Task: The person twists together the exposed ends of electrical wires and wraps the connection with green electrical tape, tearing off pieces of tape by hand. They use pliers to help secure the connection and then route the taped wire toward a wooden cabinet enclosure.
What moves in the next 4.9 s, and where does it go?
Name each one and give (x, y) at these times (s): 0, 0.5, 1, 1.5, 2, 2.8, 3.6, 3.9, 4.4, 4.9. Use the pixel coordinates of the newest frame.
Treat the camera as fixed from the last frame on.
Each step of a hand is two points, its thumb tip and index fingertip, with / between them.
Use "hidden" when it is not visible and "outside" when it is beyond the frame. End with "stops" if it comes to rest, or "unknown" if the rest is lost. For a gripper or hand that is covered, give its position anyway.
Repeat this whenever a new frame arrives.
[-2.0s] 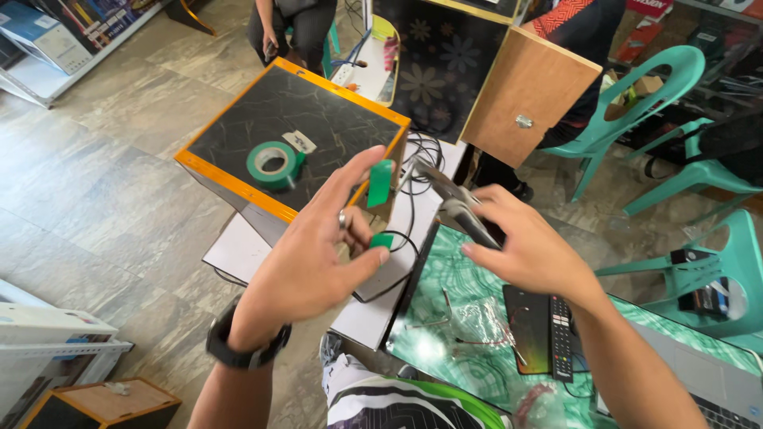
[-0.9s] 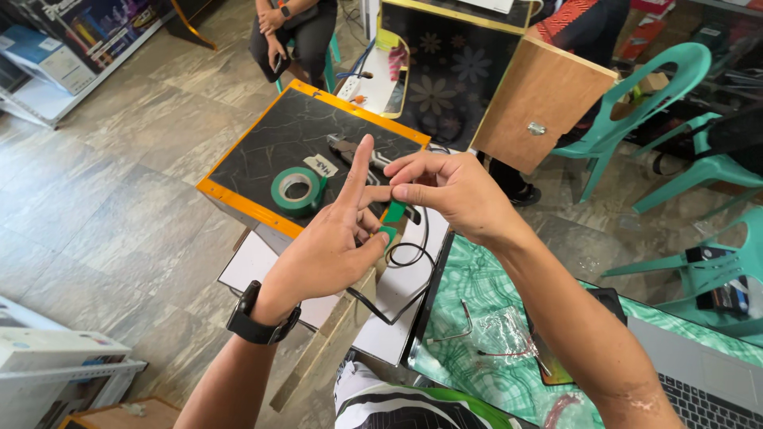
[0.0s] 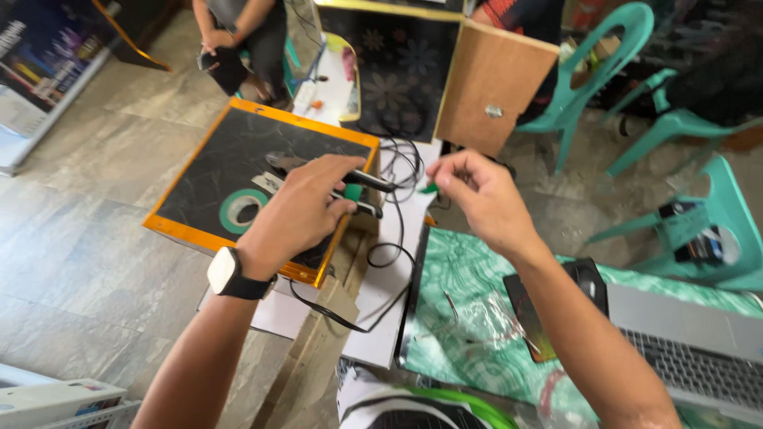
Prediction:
piece of green tape: (428, 188) (468, 213) (580, 253) (608, 335) (579, 349) hidden hidden hidden hidden (529, 275)
thin red and black wire: (499, 336) (499, 336) (499, 336) (499, 336) (510, 340) (505, 306) (474, 309) (486, 301) (491, 297) (496, 286)
left hand: (355, 203)/(362, 154) (394, 242)/(397, 193) (551, 265)/(564, 241) (535, 311)/(542, 303) (527, 338)/(513, 337) (511, 312)/(511, 303) (479, 327)/(474, 321) (492, 316)/(488, 314) (495, 315)/(494, 311) (500, 303)/(499, 298)
right hand: (440, 178)/(441, 179) (482, 202)/(481, 201) (579, 257)/(578, 245) (604, 344)/(616, 325) (577, 353)/(583, 338) (531, 318)/(530, 302) (493, 327)/(496, 316) (504, 318)/(507, 307) (510, 315)/(514, 303) (539, 293)/(544, 274)

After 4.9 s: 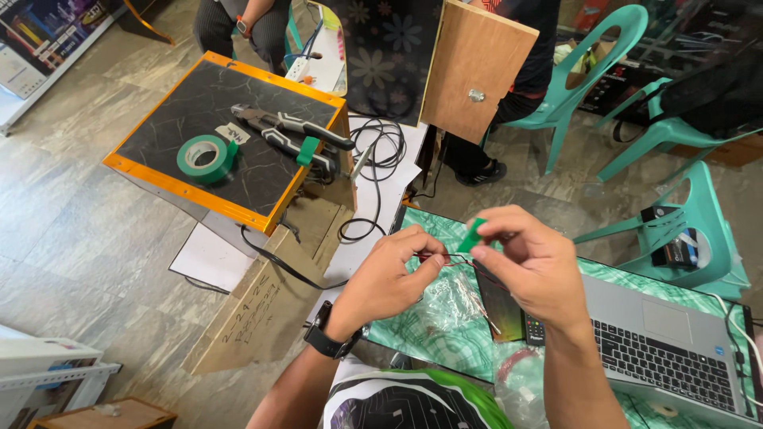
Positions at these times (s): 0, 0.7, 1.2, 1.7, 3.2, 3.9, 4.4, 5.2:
piece of green tape: (471, 236) (455, 243) (453, 218) (449, 233) (459, 253) (466, 227) (460, 249) (452, 259)
thin red and black wire: (451, 256) (443, 261) (451, 237) (442, 237) (450, 243) (453, 245) (458, 252) (441, 257)
left hand: (441, 262)/(442, 258) (443, 266)/(439, 261) (444, 240)/(442, 237) (446, 243)/(441, 219) (444, 244)/(450, 244) (453, 249)/(449, 246) (452, 252)/(453, 247) (437, 249)/(445, 257)
right hand: (479, 254)/(484, 235) (460, 262)/(467, 240) (460, 240)/(468, 227) (458, 243)/(456, 227) (470, 252)/(465, 241) (466, 243)/(482, 220) (468, 251)/(467, 244) (469, 264)/(458, 253)

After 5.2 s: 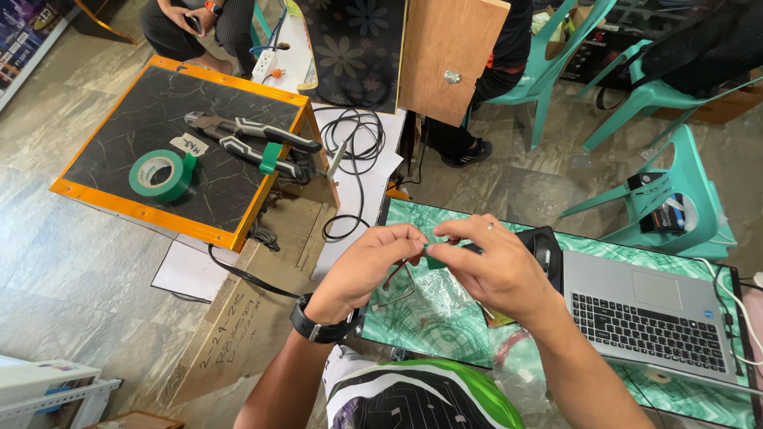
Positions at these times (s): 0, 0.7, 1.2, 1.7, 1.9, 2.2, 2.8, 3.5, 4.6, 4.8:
piece of green tape: (433, 255) (447, 232) (438, 243) (445, 249) (444, 247) (439, 257) (439, 246) (449, 247) (438, 249) (446, 258)
thin red and black wire: (423, 251) (441, 243) (436, 245) (444, 249) (447, 247) (438, 249) (438, 251) (441, 252) (438, 252) (446, 261)
left hand: (417, 246)/(426, 253) (435, 249)/(433, 248) (430, 247)/(423, 248) (433, 252)/(440, 241) (430, 251)/(435, 243) (430, 253)/(436, 257) (429, 259)/(428, 254) (434, 262)/(432, 258) (433, 255)/(425, 254) (435, 261)/(432, 265)
right hand: (450, 259)/(437, 251) (448, 230)/(456, 212) (450, 245)/(445, 232) (450, 253)/(453, 254) (452, 255)/(457, 234) (451, 258)/(447, 243) (446, 247)/(452, 240) (451, 249)/(455, 251) (454, 255)/(444, 240) (450, 259)/(454, 261)

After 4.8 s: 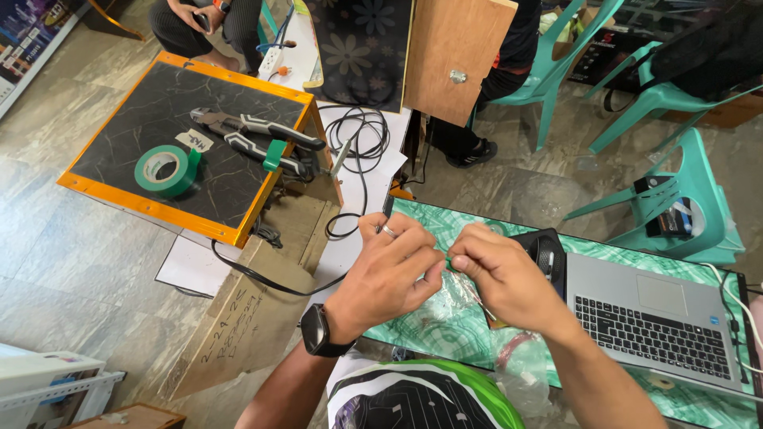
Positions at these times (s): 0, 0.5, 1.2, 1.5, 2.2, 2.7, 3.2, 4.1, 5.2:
thin red and black wire: (447, 262) (442, 258) (450, 268) (441, 264) (434, 267) (439, 276) (431, 276) (392, 250) (329, 266)
left hand: (437, 263)/(433, 266) (428, 260)/(433, 250) (426, 275)/(430, 275) (431, 272)/(432, 264) (432, 280)/(424, 268) (414, 282)/(430, 279) (422, 286)/(421, 282) (398, 260)/(397, 261) (312, 263)/(322, 264)
right hand: (451, 261)/(456, 263) (448, 266)/(456, 243) (453, 255)/(449, 263) (450, 263)/(455, 261) (441, 267)/(447, 264) (439, 276)/(444, 285) (437, 279)/(443, 277) (412, 261)/(416, 254) (329, 172)/(335, 169)

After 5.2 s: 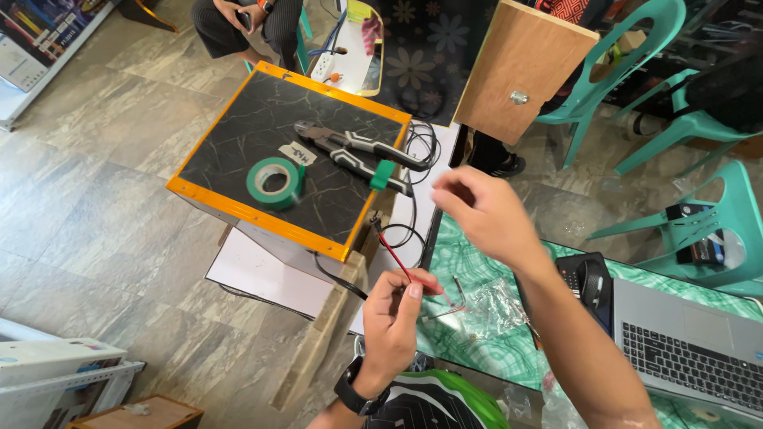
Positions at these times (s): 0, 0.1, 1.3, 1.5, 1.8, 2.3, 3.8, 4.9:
piece of green tape: hidden hidden hidden hidden (600, 329) (627, 334) hidden hidden
piece of green tape: (381, 175) (381, 175) (559, 271) (595, 290) (649, 310) (693, 320) (649, 334) (661, 336)
thin red and black wire: (432, 288) (424, 289) (501, 287) (558, 302) (611, 319) (637, 327) (634, 354) (650, 359)
left hand: (415, 284)/(423, 285) (406, 284)/(414, 285) (489, 284)/(489, 281) (540, 299)/(539, 293) (589, 314)/(587, 311) (609, 323)/(609, 317) (632, 358)/(628, 355) (648, 363)/(647, 361)
right hand: (437, 196)/(438, 192) (413, 187)/(418, 178) (542, 290)/(534, 278) (589, 324)/(591, 304) (633, 338)/(639, 324) (680, 351)/(683, 331) (644, 363)/(645, 352) (655, 363)/(654, 353)

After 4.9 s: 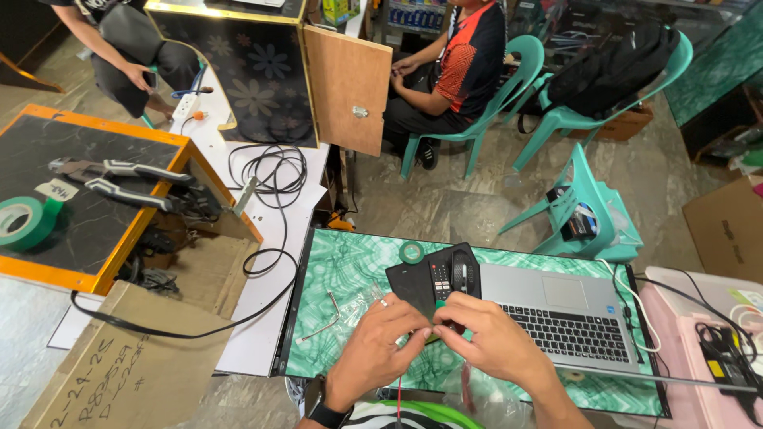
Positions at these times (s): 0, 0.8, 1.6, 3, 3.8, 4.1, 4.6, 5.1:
piece of green tape: (440, 305) (454, 279) (438, 280) (432, 280) (394, 315) (386, 306) (395, 286) (429, 303)
thin red and black wire: (432, 329) (432, 294) (431, 296) (427, 298) (391, 318) (383, 315) (392, 300) (428, 307)
left hand: (426, 333)/(425, 331) (422, 302)/(425, 294) (427, 299)/(430, 292) (423, 301)/(419, 296) (388, 321)/(385, 318) (380, 320)/(378, 316) (385, 307)/(385, 298) (423, 307)/(422, 305)
right hand: (439, 333)/(440, 323) (456, 296)/(462, 259) (440, 296)/(437, 266) (436, 298)/(435, 260) (404, 329)/(402, 311) (389, 319)/(386, 299) (401, 308)/(404, 294) (436, 309)/(440, 303)

